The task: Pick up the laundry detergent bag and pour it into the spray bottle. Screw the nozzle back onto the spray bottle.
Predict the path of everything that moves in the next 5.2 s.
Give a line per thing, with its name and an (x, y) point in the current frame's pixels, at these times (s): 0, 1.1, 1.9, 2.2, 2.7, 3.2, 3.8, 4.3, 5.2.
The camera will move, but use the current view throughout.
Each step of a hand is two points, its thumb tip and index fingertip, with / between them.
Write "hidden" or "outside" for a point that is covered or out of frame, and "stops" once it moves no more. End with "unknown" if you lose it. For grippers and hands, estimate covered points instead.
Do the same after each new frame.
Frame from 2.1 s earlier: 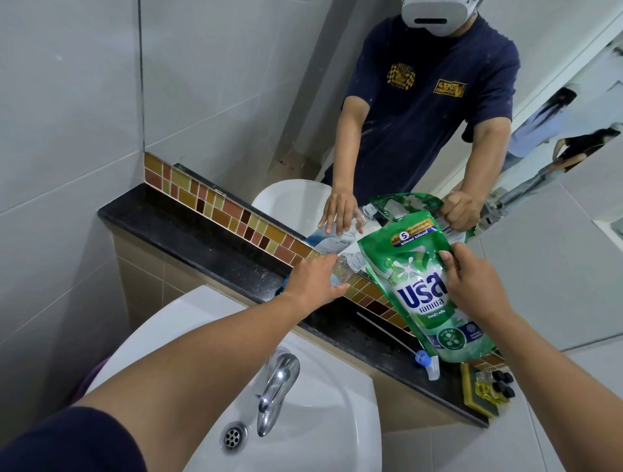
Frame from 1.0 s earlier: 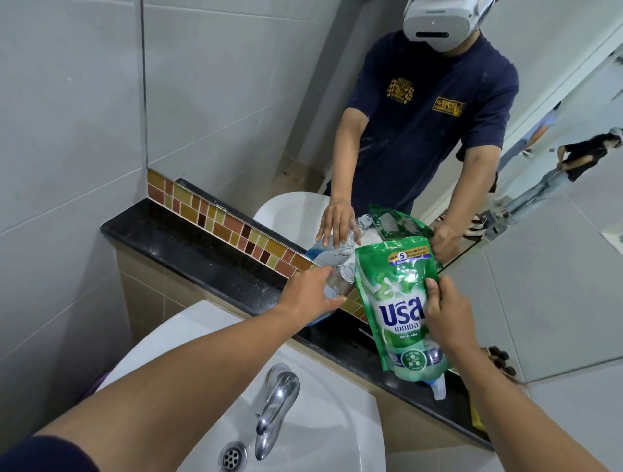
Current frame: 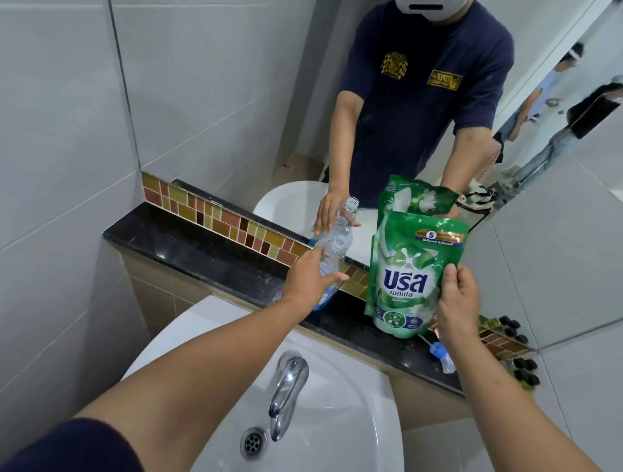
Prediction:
green detergent pouch: (411, 274) (249, 238) (196, 197) (197, 198) (190, 199) stops
clear spray bottle: (326, 272) (322, 273) (322, 273) (322, 273) (322, 273) (322, 273) (334, 274) (355, 287) (314, 276)
white and blue spray nozzle: (442, 355) (442, 355) (442, 355) (442, 355) (442, 355) (442, 355) (443, 347) (428, 345) (459, 321)
left hand: (351, 276)/(328, 250) (207, 235)/(209, 240) (159, 197)/(161, 197) (161, 198)/(162, 197) (157, 210)/(167, 220) (304, 270)/(299, 258) (358, 276)/(340, 255) (376, 303)/(373, 270) (337, 295)/(338, 260)
right hand: (448, 265)/(436, 275) (286, 227)/(275, 239) (224, 200)/(214, 204) (220, 211)/(216, 207) (236, 235)/(241, 228) (338, 313)/(339, 303) (428, 357)/(433, 342) (437, 358)/(441, 341) (461, 343)/(462, 325)

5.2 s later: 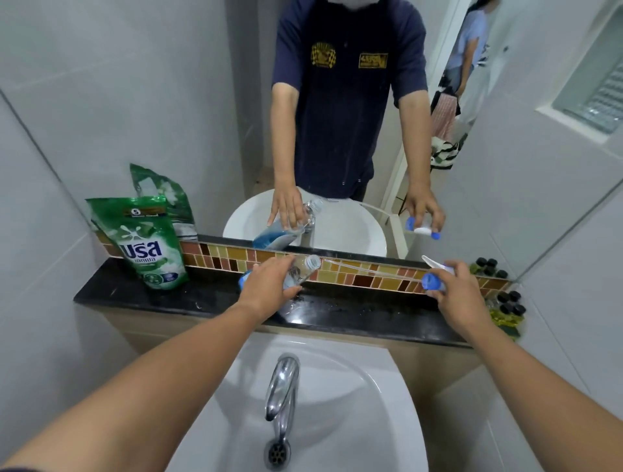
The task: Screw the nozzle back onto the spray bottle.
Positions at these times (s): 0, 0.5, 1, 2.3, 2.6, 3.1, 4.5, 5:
clear spray bottle: (278, 276) (281, 277) (288, 282) (279, 287) (288, 279) (300, 285) stops
white and blue spray nozzle: (437, 275) (436, 260) (375, 260) (346, 260) (343, 241) (360, 245) stops
left hand: (301, 288)/(294, 255) (303, 288)/(300, 257) (308, 297)/(311, 265) (299, 294)/(294, 272) (308, 281)/(297, 262) (320, 290)/(312, 260) (321, 284)/(305, 262) (322, 285)/(306, 262)
right hand: (433, 296)/(431, 278) (429, 279)/(422, 257) (369, 279)/(358, 258) (320, 276)/(328, 260) (315, 257)/(322, 237) (337, 263)/(337, 237) (326, 257)/(330, 233) (325, 250)/(334, 238)

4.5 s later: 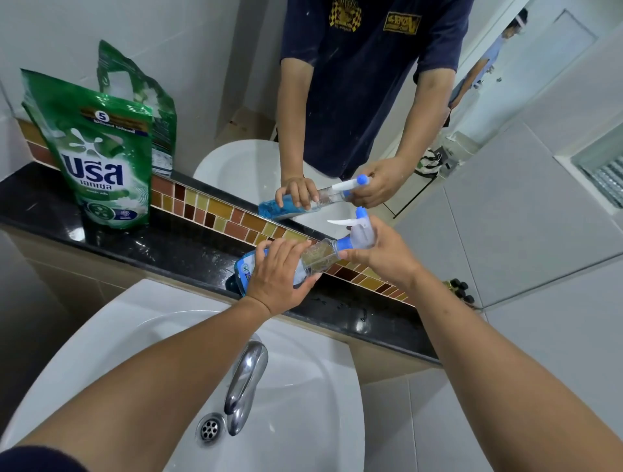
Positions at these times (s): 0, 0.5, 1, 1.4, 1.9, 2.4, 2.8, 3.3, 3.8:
clear spray bottle: (284, 266) (285, 267) (285, 266) (284, 264) (284, 265) (283, 263) (284, 264) (283, 266) (309, 286)
white and blue spray nozzle: (358, 232) (360, 235) (359, 234) (357, 230) (357, 232) (353, 227) (356, 227) (338, 215) (361, 225)
left hand: (316, 273)/(304, 244) (317, 275)/(306, 244) (317, 275)/(305, 244) (316, 273)/(303, 242) (317, 274)/(303, 243) (314, 271)/(301, 240) (317, 274)/(303, 241) (283, 274)/(286, 236) (312, 286)/(320, 252)
right hand: (337, 249)/(346, 221) (337, 241)/(348, 228) (341, 230)/(350, 230) (338, 229)/(350, 223) (335, 242)/(346, 219) (331, 237)/(345, 215) (333, 238)/(345, 218) (310, 252)/(318, 237) (337, 264)/(341, 252)

